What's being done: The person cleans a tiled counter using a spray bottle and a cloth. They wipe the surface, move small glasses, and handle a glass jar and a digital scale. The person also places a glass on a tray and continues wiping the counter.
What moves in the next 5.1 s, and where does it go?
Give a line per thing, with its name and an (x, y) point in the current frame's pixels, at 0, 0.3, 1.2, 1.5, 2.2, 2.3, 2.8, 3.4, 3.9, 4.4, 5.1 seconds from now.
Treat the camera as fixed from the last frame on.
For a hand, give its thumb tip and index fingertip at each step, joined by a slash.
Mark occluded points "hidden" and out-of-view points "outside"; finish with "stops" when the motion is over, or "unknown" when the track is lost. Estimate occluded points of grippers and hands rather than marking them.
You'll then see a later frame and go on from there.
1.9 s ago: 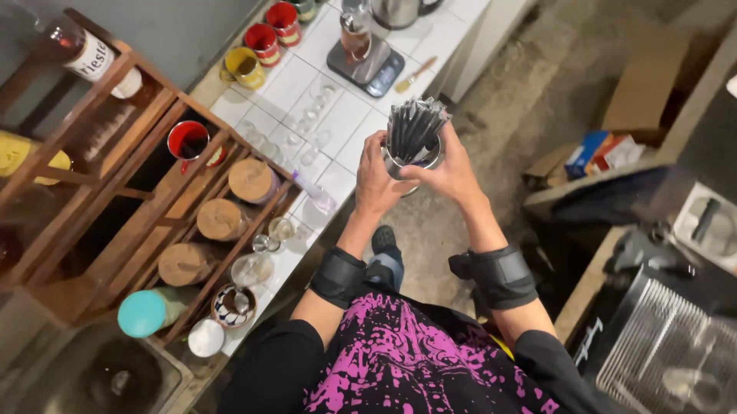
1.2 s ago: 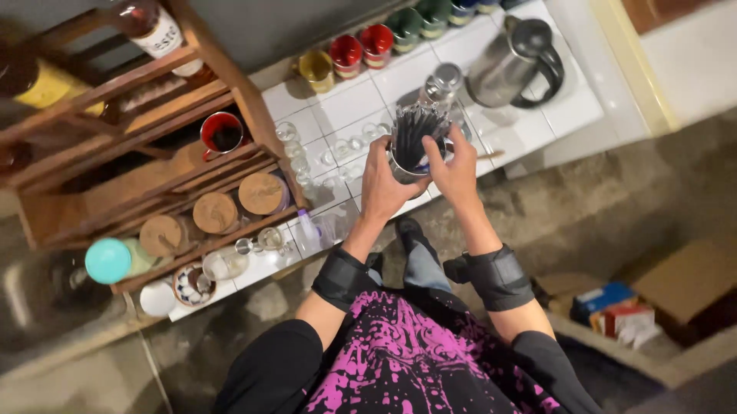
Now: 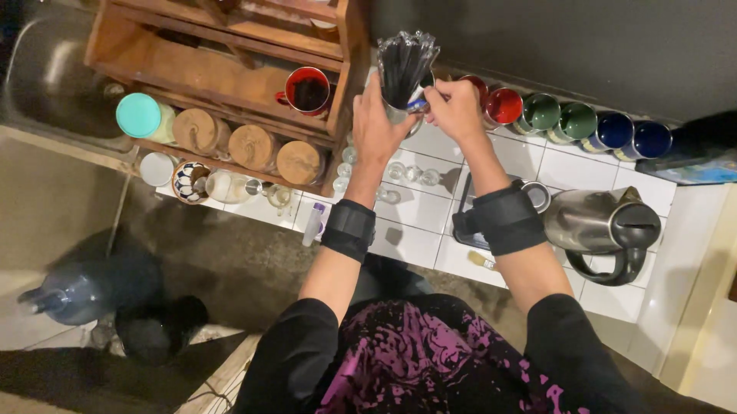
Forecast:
metal cup of black straws: (403, 83) (399, 71) (393, 77) (391, 75) (388, 72) (388, 76) (388, 76) (388, 76) (388, 76) (388, 76) hidden
left hand: (414, 117)/(372, 71) (410, 101)/(370, 61) (403, 105)/(376, 79) (403, 104)/(367, 72) (399, 111)/(371, 83) (398, 113)/(368, 84) (392, 141)/(389, 151) (399, 221)/(395, 223) (356, 262)/(346, 261) (217, 293)/(198, 293) (80, 371)/(59, 382)
right hand: (426, 88)/(426, 99) (422, 75)/(419, 86) (414, 79)/(419, 93) (411, 75)/(414, 90) (411, 82)/(413, 85) (415, 87)/(422, 78) (417, 147)/(420, 154) (423, 225)/(428, 222) (376, 263)/(377, 247) (236, 283)/(228, 266) (76, 346)/(56, 337)

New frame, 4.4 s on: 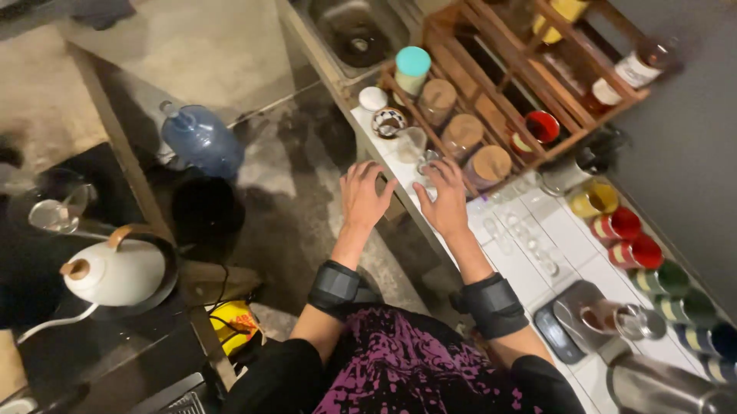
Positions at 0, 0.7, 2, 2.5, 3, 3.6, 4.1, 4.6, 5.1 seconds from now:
black mug: hidden outside outside outside outside outside (8, 140) (39, 141) (39, 143)
black mug: hidden outside outside outside outside outside (9, 90) stops
left hand: (395, 182)/(383, 171) (249, 154)/(232, 149) (50, 97)/(30, 111) (25, 140)/(23, 166) (10, 175)/(35, 193) (27, 188)/(39, 174) (41, 145)/(64, 140) (65, 142)/(88, 140) (63, 143)/(87, 140)
right hand: (415, 186)/(423, 170) (265, 138)/(263, 122) (75, 64)/(76, 62) (41, 113)/(45, 118) outside/(20, 148) (16, 115)/(38, 126) (37, 89)/(59, 98) (42, 90)/(64, 102) (38, 87)/(66, 105)

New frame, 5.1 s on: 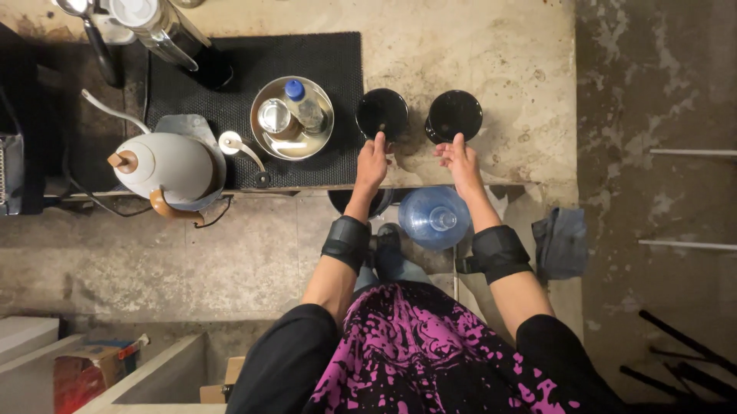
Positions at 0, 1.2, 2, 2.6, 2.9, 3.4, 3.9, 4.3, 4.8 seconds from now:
gray-blue cloth: (561, 243) (561, 243) (561, 243) (561, 243) (556, 238) (542, 238) (504, 182) (360, 181) (143, 281)
left hand: (380, 133)/(386, 150) (383, 149)/(378, 143) (385, 155)/(370, 159) (500, 202)/(497, 198) (546, 233)/(547, 213) (538, 235)/(533, 202) (508, 190)/(489, 166) (349, 197)/(335, 184) (118, 308)/(115, 308)
right hand: (460, 134)/(439, 146) (454, 149)/(450, 144) (456, 153)/(453, 153) (540, 219)/(545, 218) (559, 251)/(594, 253) (553, 253)/(561, 252) (525, 194)/(536, 177) (381, 184)/(377, 166) (163, 278)/(159, 262)

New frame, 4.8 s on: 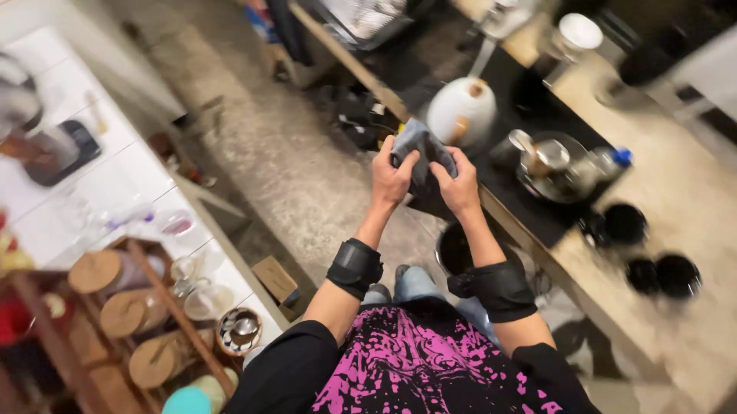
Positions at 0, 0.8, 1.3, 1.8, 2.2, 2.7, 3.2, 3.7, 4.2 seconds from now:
gray-blue cloth: (420, 153) (224, 81) (158, 86) (100, 137) (121, 183) (150, 187) (142, 191) (75, 150) (89, 129)
small clear shot glass: hidden (124, 222) (124, 222) (124, 222) (124, 222) (116, 209) (94, 179) (41, 127) hidden
left hand: (416, 151)/(408, 149) (198, 73)/(200, 78) (151, 82)/(142, 86) (67, 132)/(56, 139) (70, 169)/(72, 187) (123, 180)/(132, 198) (114, 178)/(124, 191) (46, 111)/(44, 147) (53, 94)/(50, 112)
right hand: (433, 163)/(438, 154) (227, 69)/(228, 62) (147, 68)/(144, 62) (77, 104)/(80, 107) (100, 165)/(100, 166) (118, 196)/(107, 210) (86, 177)/(83, 181) (42, 128)/(42, 134) (48, 112)/(59, 116)

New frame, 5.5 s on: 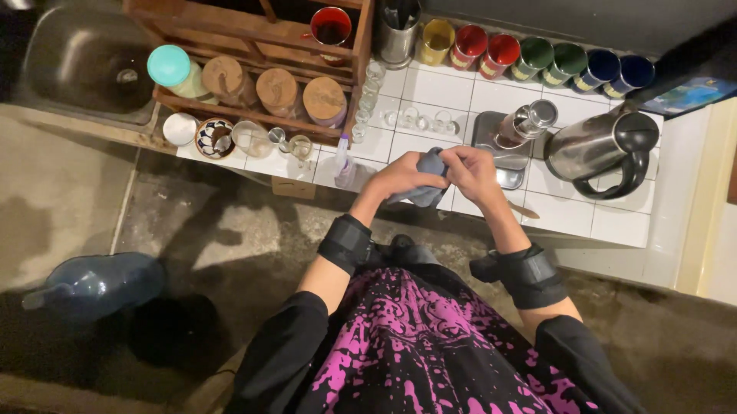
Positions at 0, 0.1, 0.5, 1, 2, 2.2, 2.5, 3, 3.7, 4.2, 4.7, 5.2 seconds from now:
gray-blue cloth: (426, 179) (423, 179) (423, 177) (388, 179) (337, 178) (317, 183) (297, 195) (290, 201) (303, 201) (392, 185) (476, 161) (499, 157)
clear spray bottle with purple nozzle: (343, 163) (343, 163) (343, 163) (343, 163) (327, 165) (307, 174) (287, 188) (281, 195) (294, 195) (376, 171) (454, 147) (475, 140)
small clear shot glass: (443, 164) (441, 160) (444, 138) (424, 156) (384, 160) (358, 159) (329, 155) (324, 151) stops
left hand: (444, 184)/(446, 176) (437, 177)/(440, 175) (435, 172)/(431, 168) (400, 170)/(397, 168) (347, 171)/(337, 163) (327, 177)/(313, 165) (307, 189)/(293, 182) (299, 196)/(288, 189) (313, 198)/(300, 190) (400, 182)/(390, 172) (486, 156)/(473, 150) (514, 154)/(500, 148)
right hand: (445, 154)/(441, 162) (447, 151)/(441, 161) (459, 134)/(448, 151) (441, 146)/(437, 151) (375, 166)/(384, 151) (352, 165)/(355, 148) (325, 162)/(324, 145) (322, 158)/(318, 142) (330, 160)/(326, 145) (424, 187)/(418, 169) (494, 203)/(490, 188) (501, 207)/(501, 192)

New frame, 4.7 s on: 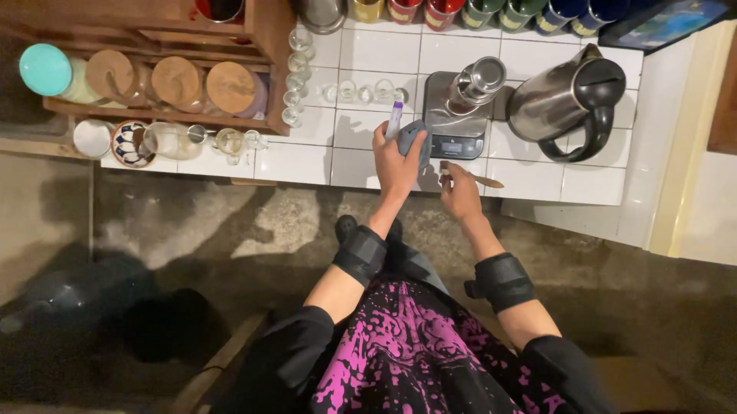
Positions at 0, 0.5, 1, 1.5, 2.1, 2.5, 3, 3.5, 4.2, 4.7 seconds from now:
gray-blue cloth: (415, 141) (437, 136) (378, 158) (293, 189) (259, 201) (256, 161) (260, 155) (259, 154) (257, 159) (258, 171)
clear spray bottle with purple nozzle: (394, 124) (414, 115) (410, 127) stops
small clear shot glass: (291, 116) (291, 116) (291, 116) (291, 116) (289, 130) (274, 142) (275, 142) (263, 137) (260, 137) (257, 133)
left hand: (424, 135)/(411, 128) (451, 132)/(438, 124) (386, 155)/(378, 154) (288, 182)/(293, 177) (253, 187)/(254, 192) (265, 163)/(249, 139) (265, 153)/(253, 145) (265, 152)/(249, 144) (264, 158)/(237, 137) (265, 163)/(244, 150)
right hand: (447, 180)/(441, 164) (456, 183)/(455, 167) (412, 181)/(423, 189) (315, 146)/(312, 135) (293, 136)/(295, 133) (276, 152)/(279, 136) (279, 154)/(281, 138) (270, 148)/(272, 137) (273, 151)/(280, 139) (297, 115)/(294, 97)

